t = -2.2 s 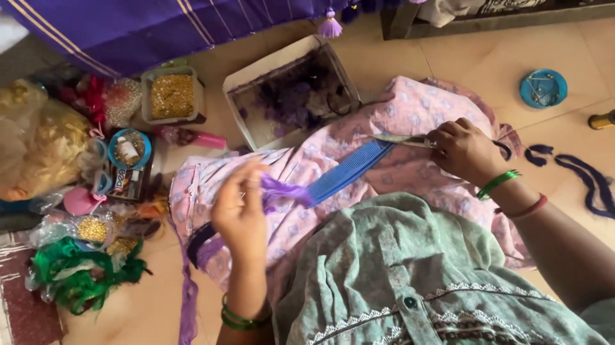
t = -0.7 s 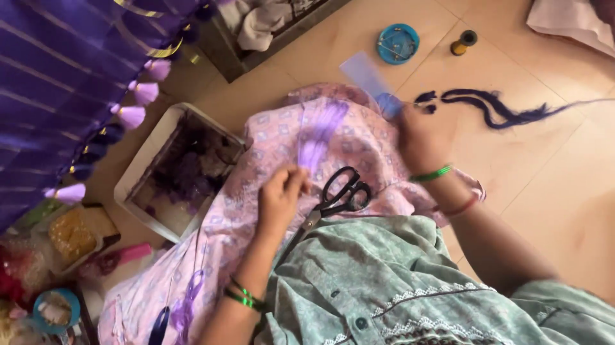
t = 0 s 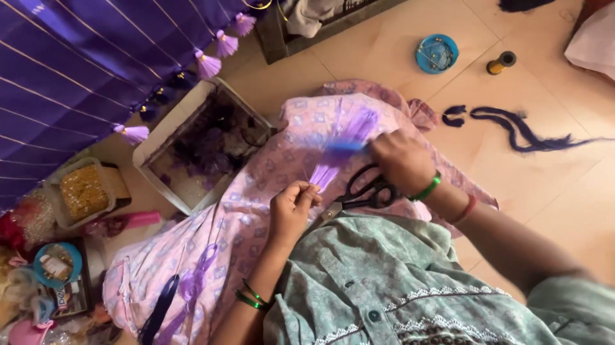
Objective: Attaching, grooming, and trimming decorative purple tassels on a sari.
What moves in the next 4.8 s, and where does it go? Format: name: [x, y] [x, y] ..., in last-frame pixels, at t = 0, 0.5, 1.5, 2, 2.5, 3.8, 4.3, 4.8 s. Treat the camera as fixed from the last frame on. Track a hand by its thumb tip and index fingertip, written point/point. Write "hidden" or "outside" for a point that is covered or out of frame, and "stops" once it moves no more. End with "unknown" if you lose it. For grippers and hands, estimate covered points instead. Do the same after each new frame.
blue plastic comb: [341, 146] [374, 101] [392, 88] [381, 112] [390, 104] [363, 126] [397, 108] [393, 115]
lilac silk thread bundle: [341, 149] [332, 155] [331, 158] [332, 159] [333, 160] [327, 170] stops
left hand: [315, 187]/[316, 191] [305, 191]/[306, 194] [303, 200]/[304, 202] [299, 200]/[300, 203] [304, 204]/[304, 208] [302, 207]/[302, 210] [295, 210]/[294, 212] [293, 211]/[293, 212]
right hand: [381, 149]/[380, 137] [399, 116]/[405, 114] [406, 121]/[407, 115] [405, 143]/[401, 129] [409, 129]/[410, 120] [404, 140]/[401, 133] [418, 139]/[418, 136] [416, 139]/[418, 134]

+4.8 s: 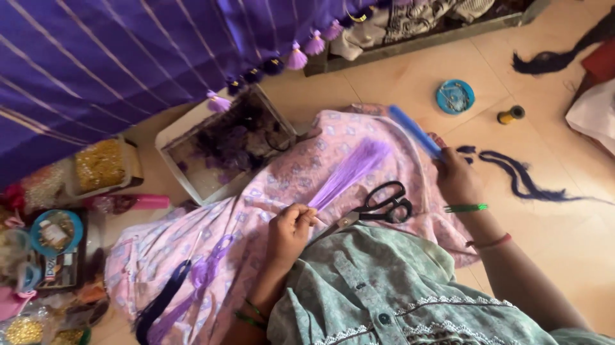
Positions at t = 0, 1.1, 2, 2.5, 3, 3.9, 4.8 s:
blue plastic comb: [418, 133] [339, 202] stops
lilac silk thread bundle: [349, 173] [283, 177] [273, 176] [329, 160] [331, 154] [321, 161] [396, 131]
purple sari with gold stripes and tassels: [144, 53] [144, 53] [174, 35] [172, 42] [151, 29] [152, 36] [169, 45]
left hand: [311, 210]/[310, 212] [293, 205]/[288, 205] [251, 114]/[275, 122] [256, 121]/[276, 139] [287, 121]/[295, 113] [266, 135]/[246, 109] [293, 124]/[297, 118]
right hand: [436, 160]/[439, 156] [306, 136]/[291, 126] [297, 177]/[293, 172] [363, 135]/[356, 129] [366, 138]/[357, 134] [340, 152]/[335, 142] [414, 94]/[409, 89]

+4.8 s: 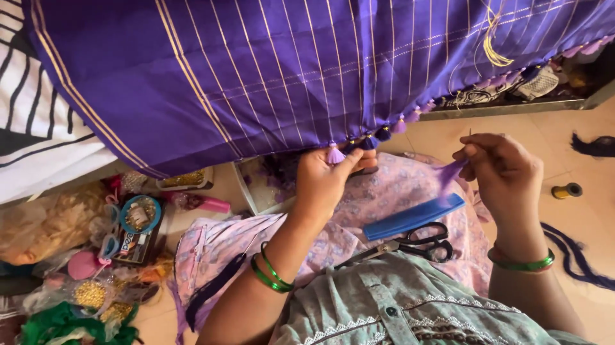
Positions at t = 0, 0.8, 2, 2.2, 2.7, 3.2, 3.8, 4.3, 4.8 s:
lilac silk thread bundle: [449, 174] [447, 173] [441, 161] [442, 162] [443, 169] [451, 164] [389, 173] [336, 175] [329, 179]
purple sari with gold stripes and tassels: [283, 75] [279, 68] [282, 78] [285, 76] [280, 64] [285, 69] [282, 72] [295, 81] [292, 81]
left hand: [362, 151]/[366, 147] [358, 151]/[342, 147] [362, 166]/[371, 159] [366, 168]/[379, 162] [400, 194]/[407, 188] [342, 133]/[339, 151] [318, 133]/[334, 152] [318, 158]/[321, 153] [324, 159]/[327, 153]
right hand: [471, 146]/[467, 141] [475, 148]/[472, 142] [480, 146]/[476, 141] [479, 146]/[476, 140] [481, 147]/[476, 141] [493, 145]/[489, 139] [404, 165]/[399, 155] [342, 160]/[342, 161] [344, 163]/[338, 163]

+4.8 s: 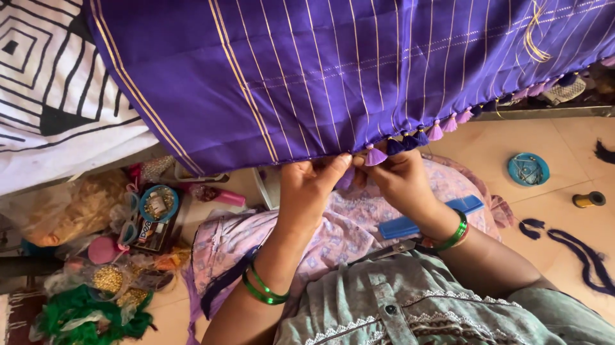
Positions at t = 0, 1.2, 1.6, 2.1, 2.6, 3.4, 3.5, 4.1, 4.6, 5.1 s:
blue plastic comb: [415, 222] [415, 222] [415, 222] [415, 222] [415, 222] [415, 222] [415, 222] [423, 220] [422, 135] [411, 164]
lilac silk thread bundle: [348, 176] [346, 180] [347, 178] [415, 62] [443, 161] [333, 151] [335, 151] [338, 160] [338, 174] [337, 163]
purple sari with gold stripes and tassels: [322, 77] [322, 61] [310, 62] [321, 73] [321, 74] [309, 69] [315, 68] [311, 93] [321, 71] [311, 67]
left hand: [346, 156]/[349, 150] [335, 140]/[348, 154] [341, 138]/[359, 140] [335, 131]/[353, 136] [344, 153]/[346, 140] [328, 149]/[336, 148] [326, 151]/[327, 145] [338, 132]/[339, 128] [344, 132]/[344, 139] [338, 133]/[345, 141]
right hand: [364, 161]/[358, 162] [360, 154]/[354, 152] [389, 105]/[393, 107] [605, 54]/[609, 50] [573, 195]/[567, 190] [347, 117]/[332, 126] [337, 124]/[331, 128] [427, 229]/[411, 209] [410, 147]/[382, 140] [387, 156]/[368, 168]

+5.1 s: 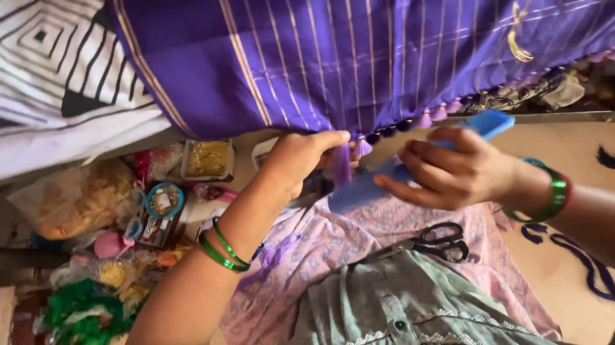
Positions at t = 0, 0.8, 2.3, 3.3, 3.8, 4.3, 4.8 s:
blue plastic comb: [418, 163] [421, 193] [356, 241] stops
lilac silk thread bundle: [342, 163] [344, 180] [360, 177] [349, 174] [354, 164] [360, 163] [349, 167]
purple sari with gold stripes and tassels: [322, 65] [330, 68] [334, 70] [327, 68] [331, 61] [314, 64] [314, 65]
thin gold thread strand: hidden hidden hidden hidden hidden [538, 46] [468, 61]
left hand: [344, 133]/[351, 142] [346, 131]/[352, 131] [346, 156]/[353, 147] [354, 141]/[356, 148] stops
right hand: [394, 156]/[375, 167] [403, 203]/[386, 212] [365, 187]/[358, 205] [357, 156]/[349, 151] [361, 146]/[353, 150] [553, 37]/[546, 50] [481, 100]/[487, 117]

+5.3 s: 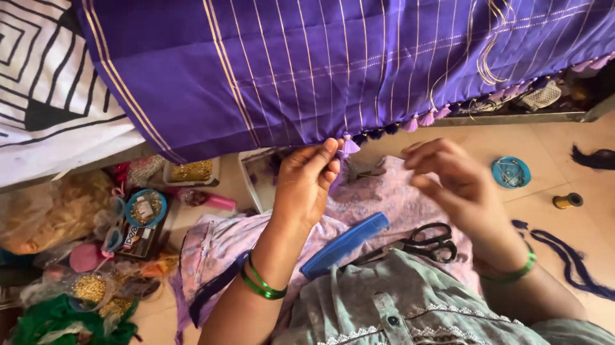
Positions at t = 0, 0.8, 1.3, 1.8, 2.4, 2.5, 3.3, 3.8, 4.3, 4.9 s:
lilac silk thread bundle: [337, 174] [345, 165] [344, 170] [323, 178] [325, 184] [323, 181] [324, 170] [322, 162] [318, 161] [321, 181]
purple sari with gold stripes and tassels: [298, 72] [296, 78] [299, 78] [293, 80] [312, 65] [311, 63] [316, 54] [309, 63] [314, 66] [302, 65]
thin gold thread strand: [380, 158] [375, 173] [351, 190] [378, 161] [339, 139] [336, 139] [310, 138] [316, 134] [326, 147] [329, 148]
left hand: [330, 144]/[336, 145] [336, 148]/[345, 150] [330, 145]/[340, 148] [331, 144]/[334, 152] [340, 155]/[340, 158] [336, 150]/[337, 153] [325, 147]/[329, 138] [327, 147]/[325, 142] [321, 152]/[320, 152] [325, 154]/[326, 152]
right hand: [416, 180]/[416, 178] [427, 181]/[415, 178] [390, 209]/[373, 176] [452, 169]/[430, 136] [349, 125]/[338, 125] [348, 124]/[336, 126] [316, 134]/[299, 127] [319, 133]/[313, 120] [348, 162]/[334, 156] [330, 150]/[327, 137]

